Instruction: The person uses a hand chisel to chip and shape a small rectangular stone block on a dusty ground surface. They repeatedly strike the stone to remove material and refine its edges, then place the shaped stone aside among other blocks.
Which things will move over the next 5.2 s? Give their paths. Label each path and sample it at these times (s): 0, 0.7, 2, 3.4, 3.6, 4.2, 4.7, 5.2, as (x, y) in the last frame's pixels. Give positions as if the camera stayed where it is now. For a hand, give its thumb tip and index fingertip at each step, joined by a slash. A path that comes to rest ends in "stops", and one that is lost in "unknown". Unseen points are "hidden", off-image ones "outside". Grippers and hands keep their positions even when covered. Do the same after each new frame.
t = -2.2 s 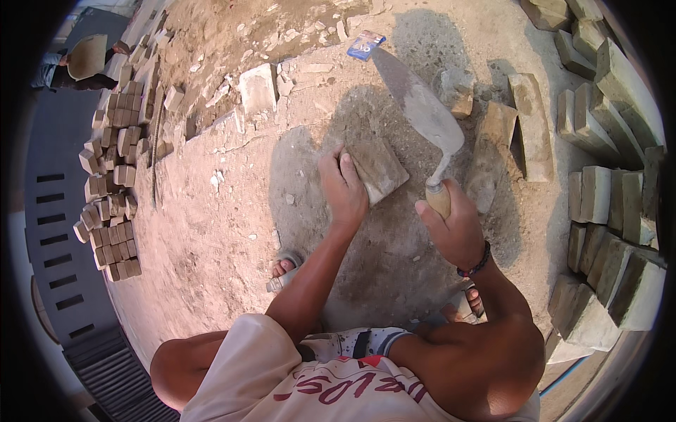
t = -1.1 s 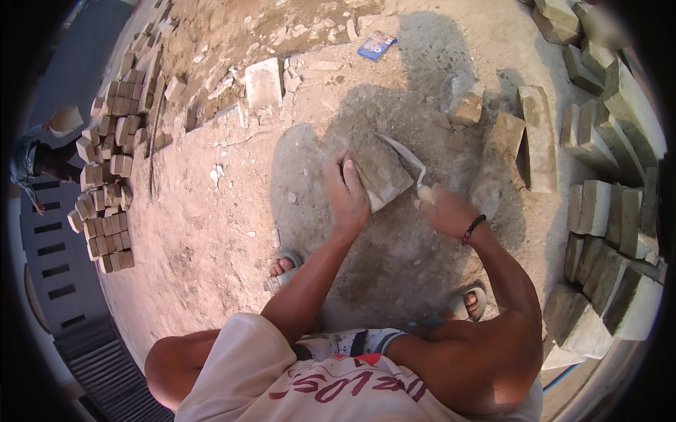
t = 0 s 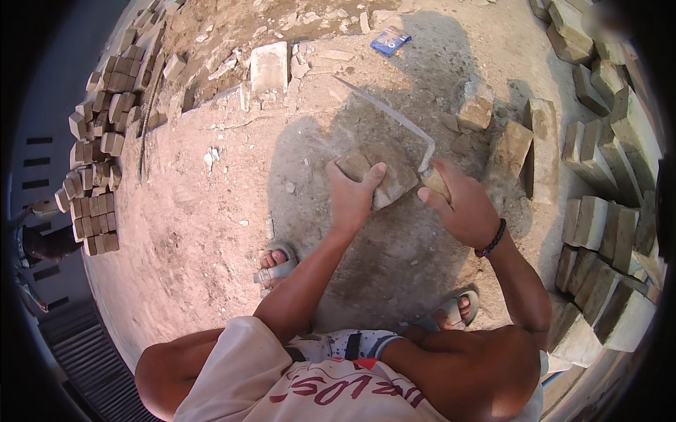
metal trowel with wooden handle: (407, 124) (455, 151) (428, 213) (428, 181) (401, 188) (416, 158) (417, 165) (378, 182)
flat rectangular stone block: (382, 173) (400, 202) (398, 196) (382, 176) stops
left hand: (381, 165)/(346, 155) (407, 236)/(375, 190) (406, 222)/(378, 187) (353, 169)/(335, 158) (343, 170)/(331, 159) (339, 177)/(334, 165) (342, 176)/(339, 163) (344, 176)/(339, 164)
right hand: (423, 190)/(434, 164) (466, 214)/(474, 199) (457, 270)/(464, 239) (424, 229)/(434, 219) (409, 241)/(420, 231) (417, 237)/(428, 224) (422, 216)/(439, 213) (411, 227)/(426, 215)

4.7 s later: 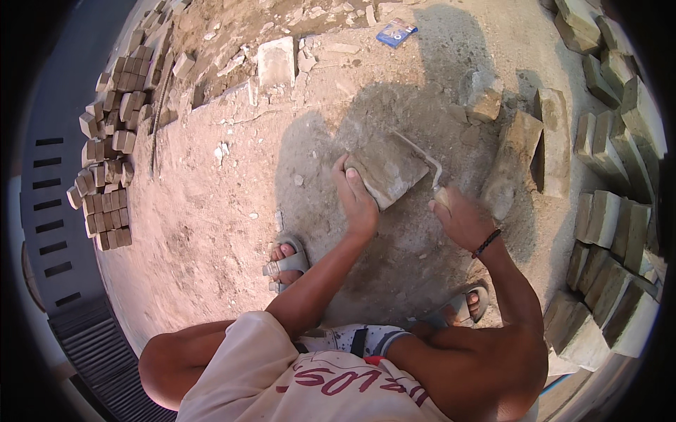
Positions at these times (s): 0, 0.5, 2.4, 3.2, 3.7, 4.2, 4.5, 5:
metal trowel with wooden handle: (426, 157) (385, 175) (454, 181) (452, 204) (443, 210) (420, 199) (419, 193) (424, 209)
flat rectangular stone block: (390, 170) (389, 167) (407, 166) (405, 189) (399, 201) (396, 183) (382, 179) (384, 206)
left hand: (350, 169)/(347, 156) (351, 168)/(347, 156) (315, 121)/(306, 94) (370, 197)/(396, 167) (362, 215)/(379, 171) (369, 201)/(366, 157) (358, 205)/(350, 159) (337, 222)/(361, 181)
right hand: (431, 209)/(449, 206) (418, 220)/(434, 208) (443, 233)/(444, 232) (437, 258)/(441, 250) (432, 265)/(438, 247) (412, 244)/(417, 235) (413, 237)/(414, 237) (431, 257)/(437, 244)

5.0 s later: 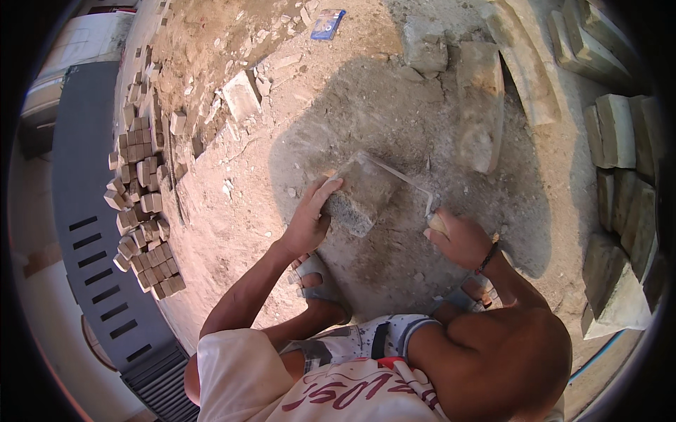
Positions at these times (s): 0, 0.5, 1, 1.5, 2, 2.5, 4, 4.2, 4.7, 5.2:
metal trowel with wooden handle: (411, 184) (395, 174) (397, 180) (415, 208) (442, 173) (453, 183) (483, 212) (488, 217) (506, 220) (434, 144)
flat rectangular stone block: (360, 194) (359, 198) (357, 202) (366, 216) (368, 206) (387, 194) hidden hidden hidden hidden
small chunky stone block: (426, 46) (426, 46) (426, 46) (426, 46) (426, 46) (426, 46) (426, 46) (426, 46) (416, 32) (361, 114)
left hand: (331, 220)/(335, 177) (325, 204)/(327, 191) (330, 202)/(338, 200) (354, 249)/(333, 209) (361, 243)/(330, 198) (381, 215)/(359, 175) (407, 13)/outside (414, 81)/(395, 38) (411, 50)/(382, 22) (358, 142)/(333, 93)
right hand: (430, 231)/(438, 215) (412, 231)/(423, 215) (418, 228)/(429, 216) (428, 255)/(431, 254) (440, 248)/(447, 237) (454, 237)/(464, 226) (472, 266)/(474, 260) (475, 272)/(479, 260) (482, 276)/(487, 260) (433, 229)/(438, 198)

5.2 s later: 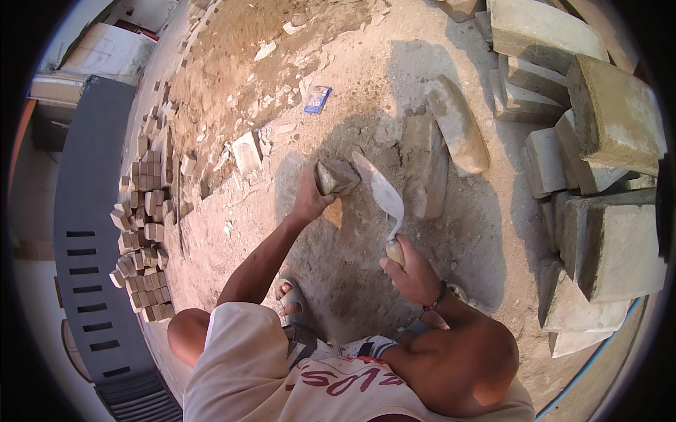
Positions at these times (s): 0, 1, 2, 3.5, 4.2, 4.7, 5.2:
metal trowel with wooden handle: (387, 198) (369, 177) (361, 187) (356, 186) (344, 172) (349, 187) (356, 179)
small chunky stone block: (337, 176) (331, 189) (340, 186) (333, 181) (327, 187) stops
left hand: (336, 198)/(318, 158) (337, 196)/(317, 174) (330, 182)/(320, 171) (311, 167)/(318, 176) (303, 175)/(311, 184) stops
right hand: (385, 263)/(392, 240) (363, 229)/(373, 212) (368, 228)/(375, 213) (354, 221)/(362, 214) (345, 216)/(356, 209) (348, 222)/(359, 214) (348, 228)/(359, 224)

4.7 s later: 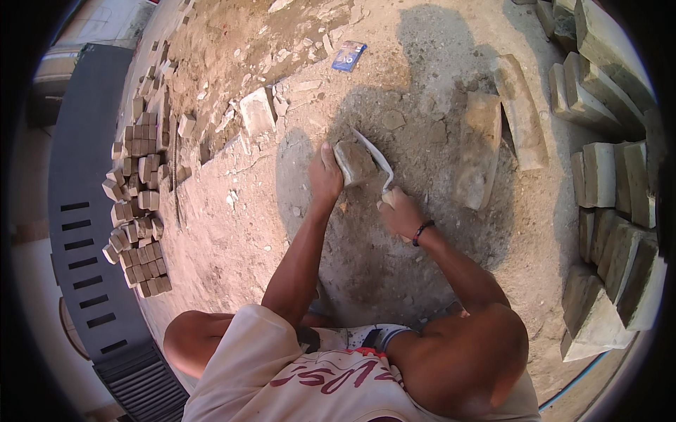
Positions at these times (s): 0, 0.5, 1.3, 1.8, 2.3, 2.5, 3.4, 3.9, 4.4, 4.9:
metal trowel with wooden handle: (381, 161) (391, 153) (387, 151) (382, 159) (356, 184) (378, 174) (392, 177) (393, 195) (392, 190) (360, 211)
small chunky stone block: (355, 161) (352, 164) (347, 166) (349, 164) (346, 167) (343, 165) (351, 179) (352, 182) (355, 189) (347, 186)
left hand: (323, 144)/(332, 154) (324, 145)/(332, 157) (316, 151)/(328, 159) (314, 151)/(326, 158) (313, 149)/(326, 159) (313, 145)/(325, 155) (327, 171)/(341, 168) (326, 173)/(334, 162) (335, 183)/(332, 173) (320, 178)/(330, 186)
right hand: (378, 202)/(389, 193) (379, 210)/(389, 205) (378, 213)/(386, 203) (378, 201)/(388, 197) (369, 226)/(379, 217) (369, 227)/(380, 218) (383, 224)/(393, 214) (392, 240)/(402, 227) (389, 234)/(399, 224) (376, 249)/(384, 234)

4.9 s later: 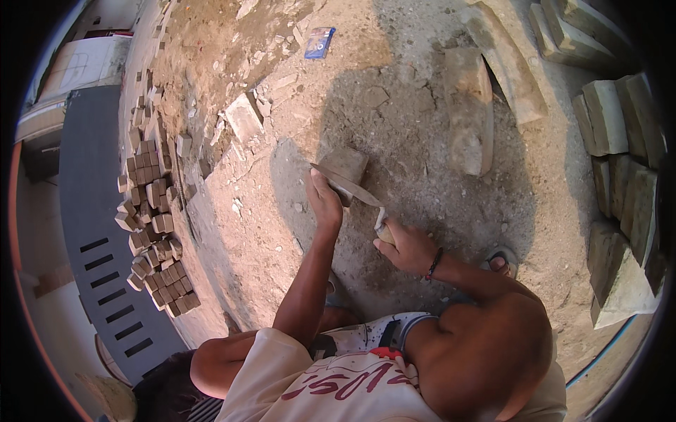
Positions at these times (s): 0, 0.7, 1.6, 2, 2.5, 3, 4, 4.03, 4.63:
metal trowel with wooden handle: (361, 195) (358, 185) (394, 188) (399, 186) (412, 157) (367, 151) (384, 177) (380, 175) (367, 196)
small chunky stone block: (344, 172) (348, 172) (362, 192) (360, 191) (331, 183) (333, 191) (337, 182) (338, 182) (343, 188)
left hand: (314, 169)/(327, 175) (320, 174)/(326, 171) (363, 212)/(344, 173) (366, 205)/(341, 166) (333, 199)/(310, 181) (337, 205)/(309, 188) (308, 175)/(330, 167) (309, 174)/(331, 167) (314, 178)/(341, 171)
right hand: (384, 232)/(391, 215) (390, 218)/(401, 206) (400, 232)/(409, 229) (408, 231)/(413, 232) (415, 221)/(420, 217) (384, 207)/(393, 197) (408, 226)/(412, 210) (407, 228)/(411, 211) (402, 230)/(409, 216)

